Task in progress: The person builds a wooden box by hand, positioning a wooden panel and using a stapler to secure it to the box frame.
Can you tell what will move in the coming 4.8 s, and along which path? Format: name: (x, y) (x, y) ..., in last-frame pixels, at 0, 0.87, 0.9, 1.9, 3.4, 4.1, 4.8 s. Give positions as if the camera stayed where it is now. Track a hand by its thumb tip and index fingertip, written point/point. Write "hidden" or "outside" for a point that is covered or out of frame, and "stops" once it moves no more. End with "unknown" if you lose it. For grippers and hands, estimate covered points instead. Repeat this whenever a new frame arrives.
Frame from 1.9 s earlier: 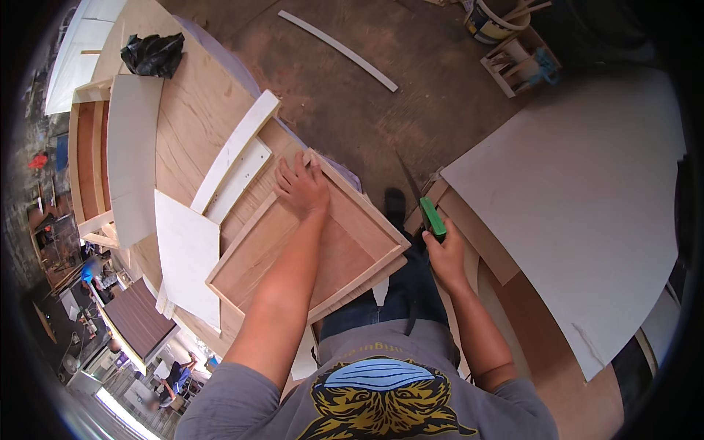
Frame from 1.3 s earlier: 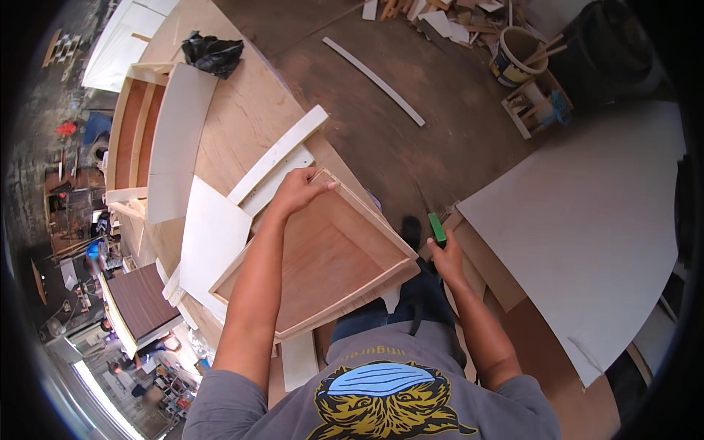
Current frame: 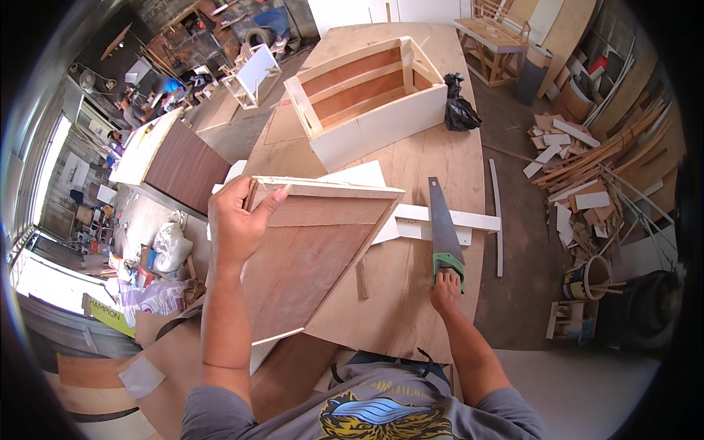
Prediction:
shallow plywood box: (303, 251) (375, 256) (379, 258) (421, 271) (458, 292) (445, 285) (395, 246)
hand saw with green handle: (443, 234) (476, 234) stops
left hand: (281, 190)/(265, 195) (428, 286)/(426, 278) (433, 287)/(433, 279) (360, 239)/(328, 230) (370, 299)/(368, 304) (360, 285)/(352, 281) (338, 254)/(351, 255)
right hand: (430, 286)/(438, 276) (453, 229)/(428, 229) (454, 231)/(431, 231) (497, 249)/(490, 249) (546, 273)/(537, 275) (533, 281)/(523, 288) (469, 313)/(461, 314)

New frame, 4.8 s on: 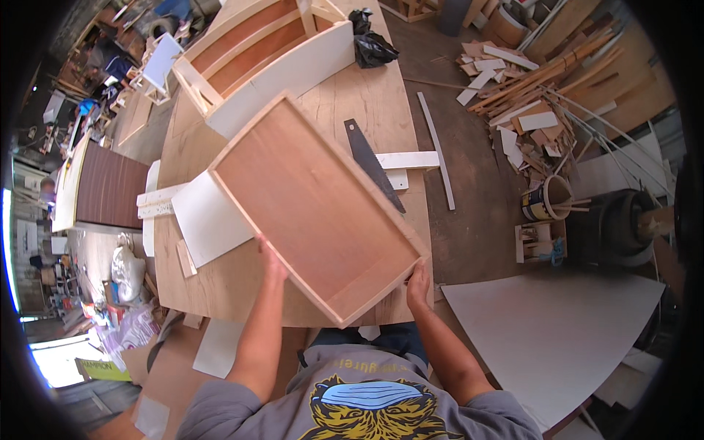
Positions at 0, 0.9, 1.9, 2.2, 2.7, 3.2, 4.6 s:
shallow plywood box: (316, 207) (324, 217) (364, 197) stops
hand saw with green handle: (376, 173) (446, 200) (485, 225) (477, 221) (474, 214) (478, 220) (489, 202)
left hand: (259, 232)/(275, 228) (262, 221)/(271, 225) (321, 207)/(302, 202) (399, 206)/(393, 186) (407, 209)/(410, 187) (405, 209)/(408, 186) (402, 213)/(404, 191)
right hand: (419, 260)/(411, 262) (425, 239)/(433, 230) (442, 274)/(449, 268) (433, 275)/(441, 270) (437, 273)/(444, 272) (437, 279)/(444, 279) (451, 261)/(454, 263)

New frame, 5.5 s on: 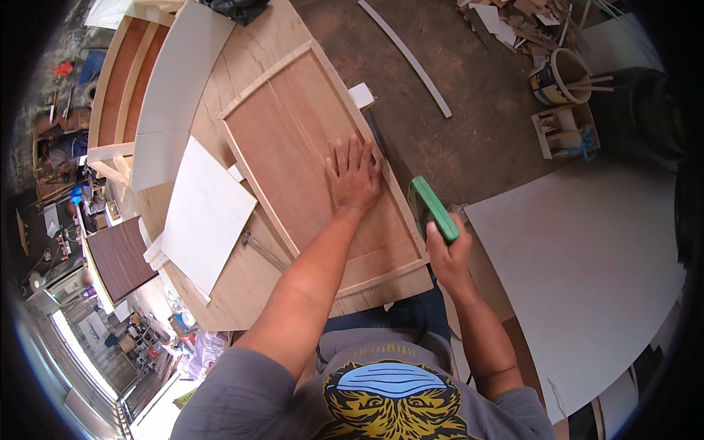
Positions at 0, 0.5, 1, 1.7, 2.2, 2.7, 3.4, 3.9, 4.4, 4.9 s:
shallow plywood box: (317, 167) (317, 167) (317, 167) (317, 167) (317, 167) (317, 167) (317, 167) (332, 189) (327, 185) (327, 185)
hand saw with green handle: (411, 181) (405, 177) (403, 168) (398, 164) (400, 173) (401, 165) (408, 199) (411, 193) (422, 203) (412, 205)
right hand: (427, 226)/(432, 228) (418, 217)/(425, 222) (419, 204)/(422, 204) (412, 200)/(418, 206) (416, 209)/(420, 216) (416, 202)/(422, 206) (424, 238)/(429, 242) (426, 237)/(430, 239) (434, 246)/(438, 245) (424, 246)/(429, 247)

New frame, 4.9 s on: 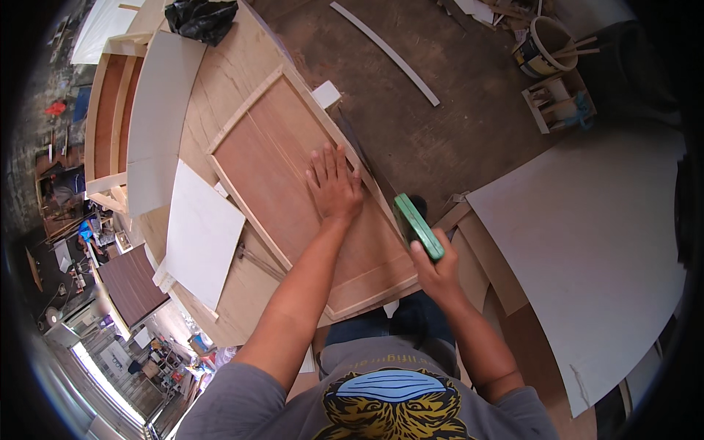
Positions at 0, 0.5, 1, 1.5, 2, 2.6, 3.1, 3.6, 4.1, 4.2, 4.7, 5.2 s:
hand saw with green handle: (393, 198) (386, 180) (382, 170) (379, 169) (389, 182) (381, 180) (395, 196) (397, 209) (390, 194) (400, 214) (397, 210) (434, 205)
right hand: (411, 239)/(417, 240) (410, 223)/(415, 227) (405, 206)/(410, 212) (403, 208)/(407, 210) (410, 218)/(415, 226) (403, 219)/(411, 222) (411, 232)/(419, 235) (409, 243)/(419, 245) (414, 242)/(423, 244) (414, 248)/(424, 251) (413, 256)/(417, 249) (455, 253)/(459, 258)

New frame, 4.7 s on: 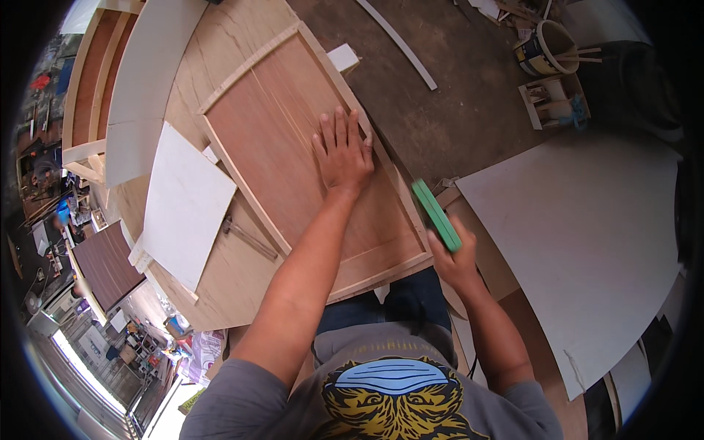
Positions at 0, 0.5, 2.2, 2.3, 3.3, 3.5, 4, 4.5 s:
hand saw with green handle: (411, 184) (446, 182) (409, 170) (411, 174) (406, 171) (421, 198) (416, 190) (408, 175)
right hand: (426, 233)/(431, 226) (466, 232)/(469, 238) (428, 219)/(435, 222) (430, 223)/(438, 227) (427, 224)/(435, 225) (436, 234)/(442, 237) (431, 235)/(436, 235) (428, 229)/(433, 228)

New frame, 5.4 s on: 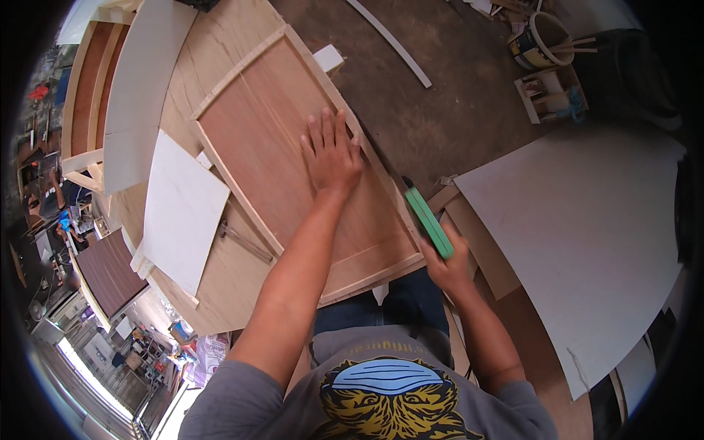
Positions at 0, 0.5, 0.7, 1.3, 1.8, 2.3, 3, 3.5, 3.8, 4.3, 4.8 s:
hand saw with green handle: (403, 189) (411, 188) (422, 218) (420, 220) (408, 204) (402, 187) (440, 209) (424, 211) (428, 209) (424, 214) (412, 183)
right hand: (423, 241)/(427, 238) (434, 246)/(436, 239) (437, 260)/(442, 260) (433, 263)/(439, 260) (423, 260)/(434, 259) (423, 244)/(427, 239) (451, 260)/(454, 259) (434, 258)/(441, 253) (447, 250)/(450, 253) (439, 259)/(440, 256) (412, 209)/(421, 210)

